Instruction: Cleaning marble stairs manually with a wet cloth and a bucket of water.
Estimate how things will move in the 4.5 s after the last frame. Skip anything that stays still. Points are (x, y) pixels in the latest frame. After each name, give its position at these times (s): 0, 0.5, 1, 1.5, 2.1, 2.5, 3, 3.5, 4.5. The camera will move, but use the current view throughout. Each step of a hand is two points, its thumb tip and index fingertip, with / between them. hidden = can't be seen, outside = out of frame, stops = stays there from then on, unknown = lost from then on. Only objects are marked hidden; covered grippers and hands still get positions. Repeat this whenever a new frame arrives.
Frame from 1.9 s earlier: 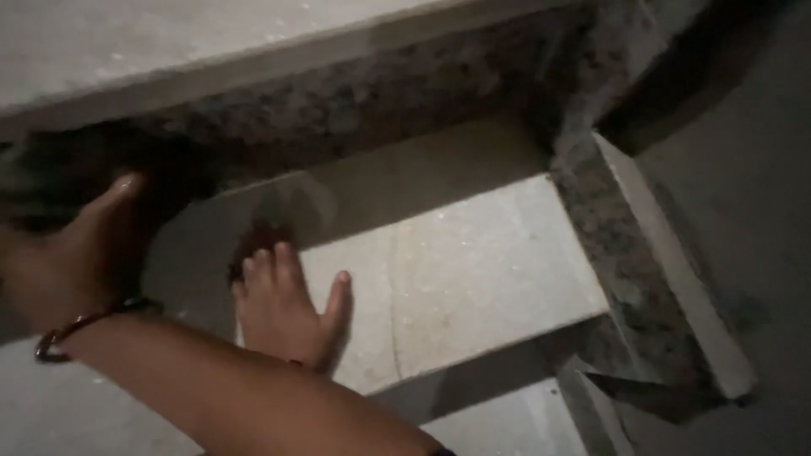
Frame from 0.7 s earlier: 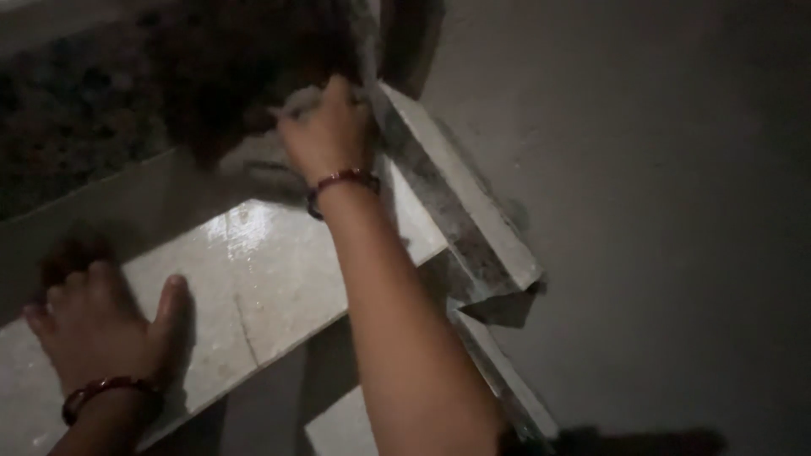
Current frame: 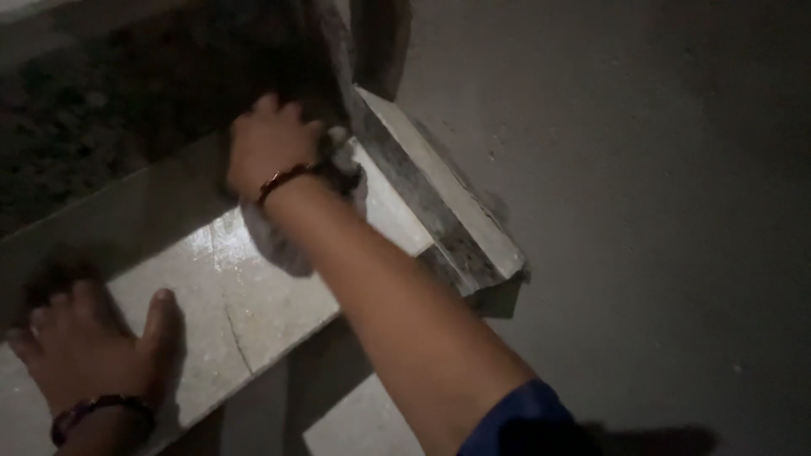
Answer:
grey cleaning cloth: (304, 203) (337, 247) (299, 65) (375, 185) (302, 189) (292, 194) (161, 237) (270, 198) outside
left hand: (166, 301)/(85, 305) (163, 295)/(88, 309) (167, 301)/(80, 301) (161, 292)/(82, 302) (166, 291)/(74, 282) (171, 291)/(92, 284) (114, 277)/(66, 270) (106, 271)/(61, 285) outside
right hand: (249, 157)/(253, 126) (332, 225)/(352, 166) (308, 118)/(287, 86) (377, 205)/(367, 187) (320, 191)/(309, 131) (271, 173)/(288, 124) (122, 290)/(115, 243) (261, 224)/(271, 170) outside

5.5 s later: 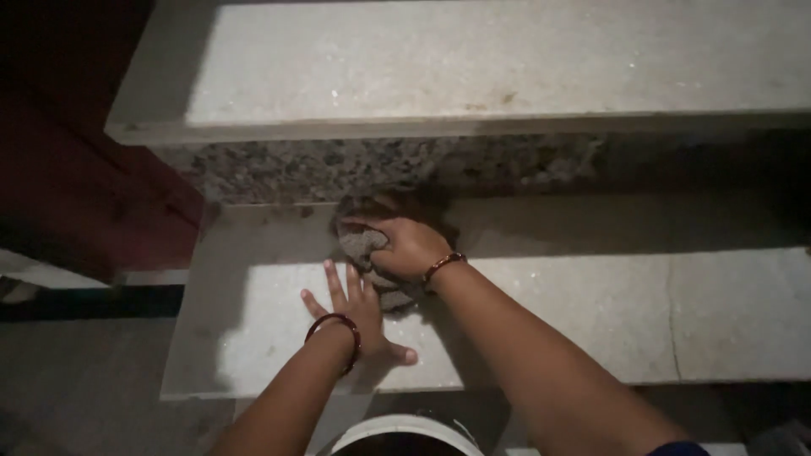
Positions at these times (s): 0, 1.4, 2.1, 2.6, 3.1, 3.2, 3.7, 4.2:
grey cleaning cloth: (374, 247) (257, 286) (339, 337) (563, 405) outside outside outside outside
white plastic bucket: (403, 441) (403, 441) outside outside outside outside outside outside
left hand: (413, 364)/(364, 276) (319, 388)/(271, 336) outside/(282, 454) outside outside outside outside outside
right hand: (377, 255)/(347, 219) (245, 314)/(197, 273) (356, 407)/(321, 359) (579, 453)/(578, 372) outside outside outside outside

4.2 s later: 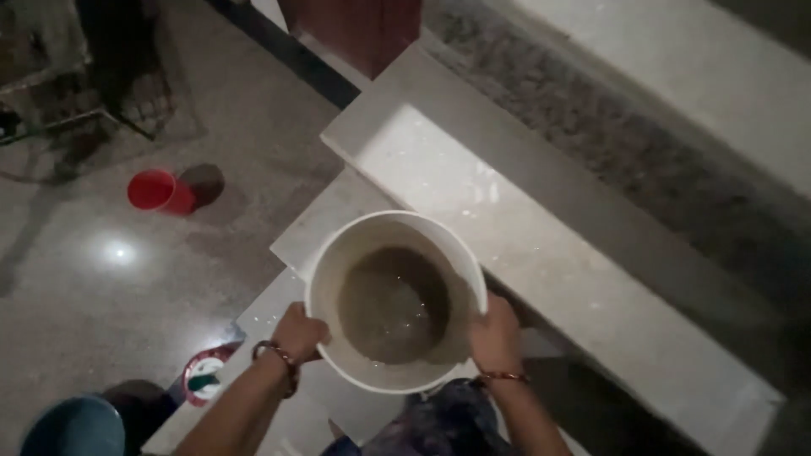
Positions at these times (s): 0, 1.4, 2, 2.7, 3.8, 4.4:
grey cleaning cloth: (397, 317) (415, 258) (407, 268) (391, 279) (421, 240) (415, 254)
white plastic bucket: (395, 304) (394, 283) stops
left hand: (323, 336)/(317, 317) (363, 275)/(383, 237) (370, 277)/(373, 244) (365, 273)/(374, 246) (413, 298)/(411, 258) (422, 278)/(410, 219)
right hand: (471, 311)/(468, 294) (405, 270)/(411, 250) (442, 275)/(452, 262) (415, 279)/(408, 256) (438, 239)/(434, 218) (439, 243)/(415, 243)

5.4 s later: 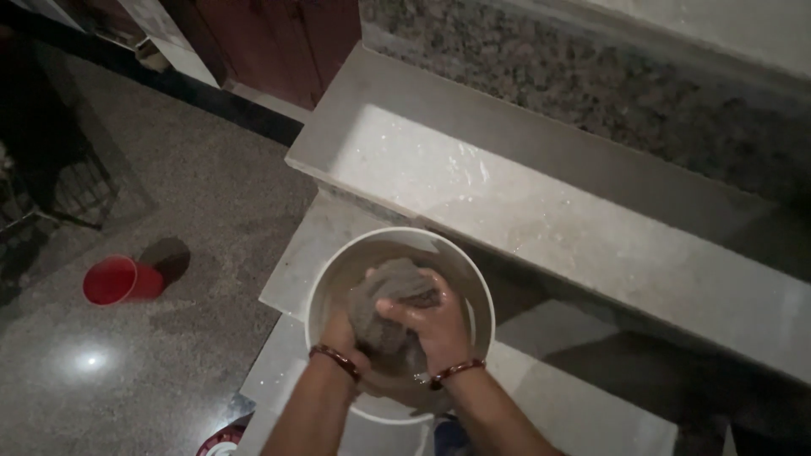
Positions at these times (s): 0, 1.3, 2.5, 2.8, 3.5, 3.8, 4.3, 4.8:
grey cleaning cloth: (390, 304) (369, 358) (389, 235) (379, 238) (335, 182) (356, 190) (383, 176) (382, 159)
left hand: (359, 273)/(388, 273) (335, 322)/(343, 319) (365, 257)/(347, 211) (366, 260)/(339, 219) (375, 233)/(323, 190) (378, 245)/(346, 190) (373, 250)/(353, 194) (373, 242)/(351, 190)

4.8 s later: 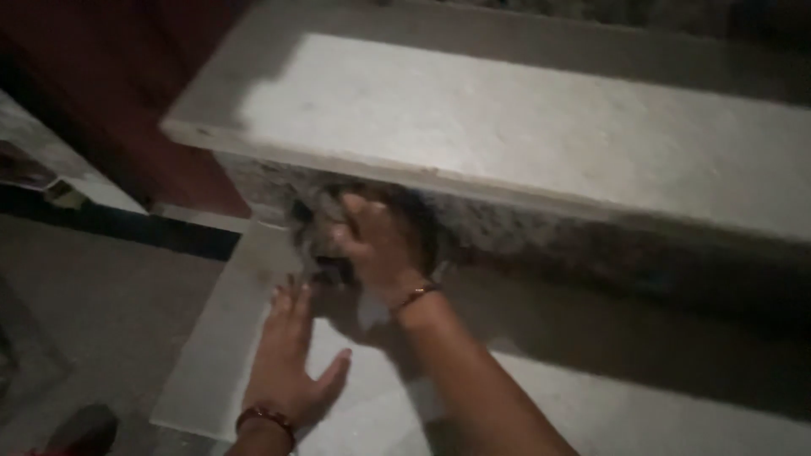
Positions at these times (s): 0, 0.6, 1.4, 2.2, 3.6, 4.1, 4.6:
grey cleaning cloth: (342, 234) (600, 255) (269, 211) (732, 258) (714, 234) outside (697, 255)
left hand: (347, 355)/(304, 284) (340, 342)/(301, 273) (349, 341)/(324, 275) (353, 305)/(322, 263) unknown
right hand: (340, 234)/(340, 213) (542, 272)/(597, 239) (224, 239)/(207, 224) (726, 275)/(767, 247) (669, 200)/(791, 181) outside (712, 245)/(746, 248)

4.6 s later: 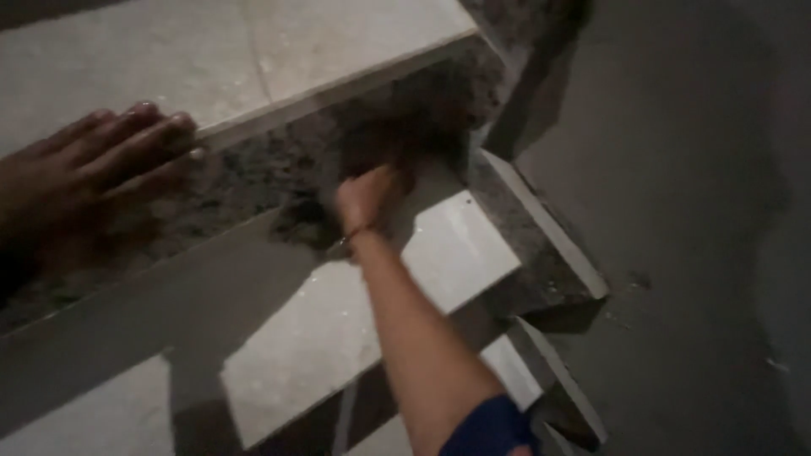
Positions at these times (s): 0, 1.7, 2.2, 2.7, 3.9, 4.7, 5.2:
grey cleaning cloth: (355, 190) (378, 234) (425, 179) (452, 198) (372, 247) (370, 198) (321, 288)
right hand: (357, 177)/(383, 164) (314, 254)/(323, 248) (372, 186)/(392, 184) (419, 245)/(442, 203) (347, 277)/(375, 205) (352, 194)/(384, 177) (308, 355)/(323, 291)

